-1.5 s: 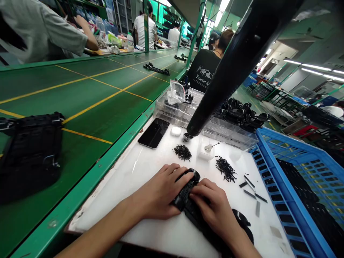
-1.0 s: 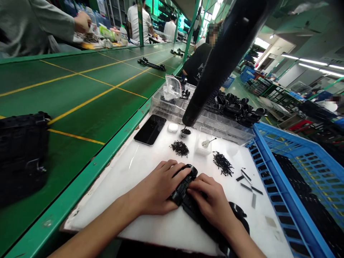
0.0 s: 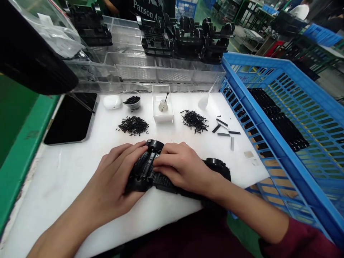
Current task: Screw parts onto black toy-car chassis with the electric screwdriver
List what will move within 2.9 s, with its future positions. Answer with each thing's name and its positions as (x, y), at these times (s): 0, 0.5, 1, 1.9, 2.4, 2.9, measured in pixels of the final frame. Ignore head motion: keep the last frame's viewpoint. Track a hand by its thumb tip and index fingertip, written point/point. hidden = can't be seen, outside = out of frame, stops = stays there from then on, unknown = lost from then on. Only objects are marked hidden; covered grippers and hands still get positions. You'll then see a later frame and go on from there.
black electric screwdriver: (27, 50) (27, 50) (27, 50) (27, 50) (27, 50) (216, 92)
black toy-car chassis: (177, 179) (175, 183) (172, 182) (178, 168) (185, 173) (172, 188)
left hand: (143, 177)/(149, 148) (143, 180)/(147, 151) (142, 183)/(149, 154) (138, 183)/(157, 169) (134, 192)/(152, 172) (142, 197)/(144, 158)
right hand: (156, 167)/(154, 169) (161, 170)/(152, 175) (166, 182)/(153, 177) (204, 201)/(198, 151) unknown

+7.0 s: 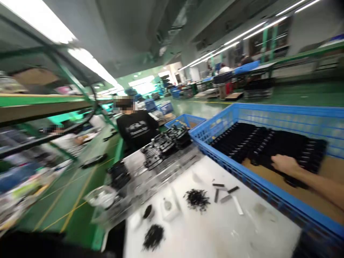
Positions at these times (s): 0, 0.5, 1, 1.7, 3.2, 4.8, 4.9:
black electric screwdriver: hidden (59, 210) (59, 210) (154, 198) (141, 197) (43, 211) (43, 211)

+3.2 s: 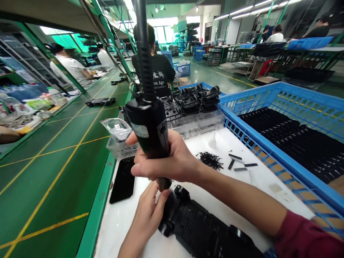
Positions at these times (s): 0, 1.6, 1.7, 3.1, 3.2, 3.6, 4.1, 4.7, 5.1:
black electric screwdriver: (154, 140) (60, 108) stops
black toy-car chassis: (204, 229) hidden (201, 222) (216, 221) stops
right hand: (126, 183)/(130, 145) (234, 151)/(229, 151) (234, 152)/(229, 152) (195, 223)/(197, 227) (196, 224)/(198, 229) (204, 235)/(197, 233) (201, 224)/(197, 223) (194, 227)/(194, 228) (192, 226)/(197, 229)

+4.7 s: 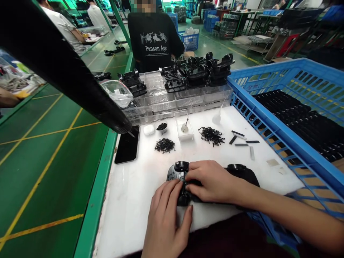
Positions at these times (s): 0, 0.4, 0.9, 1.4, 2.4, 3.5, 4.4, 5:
left hand: (186, 206)/(183, 183) (186, 205)/(183, 184) (188, 202)/(188, 182) (182, 196)/(189, 195) (175, 204)/(178, 183) (180, 200)/(179, 182) (181, 203)/(186, 182) (186, 202)/(191, 183)
right hand: (190, 185)/(190, 186) (188, 185)/(193, 187) (195, 185)/(198, 186) (195, 189)/(193, 192) (193, 185)/(196, 187) (193, 184)/(196, 185) (197, 192)/(197, 191) (214, 177)/(202, 178)

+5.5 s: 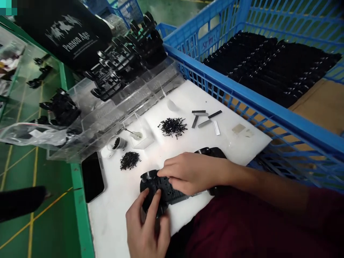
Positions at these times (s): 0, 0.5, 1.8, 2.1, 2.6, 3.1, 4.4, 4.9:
black electric screwdriver: (13, 204) (13, 204) hidden outside outside outside (47, 130) (48, 148)
black toy-car chassis: (182, 181) (179, 178) hidden hidden hidden hidden (170, 192) (170, 192)
left hand: (161, 212)/(160, 192) (160, 211)/(162, 190) (163, 219)/(147, 196) stops
right hand: (173, 181)/(171, 185) (171, 182)/(163, 183) unknown

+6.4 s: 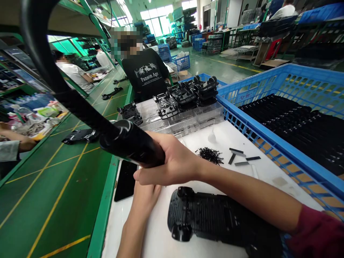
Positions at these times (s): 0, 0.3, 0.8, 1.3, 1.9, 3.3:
black electric screwdriver: (137, 145) (138, 145) (137, 147) (139, 148) (139, 147) (143, 140)
left hand: (161, 175)/(159, 161) (162, 177)/(164, 167) (174, 185)/(174, 176) (173, 187)/(173, 185) (177, 190)/(175, 181) (179, 182)/(183, 182)
right hand: (135, 181)/(148, 160) (134, 181)/(148, 160) (130, 192)/(145, 167) (126, 195)/(145, 168) (130, 201)/(148, 168) (141, 192)/(156, 161)

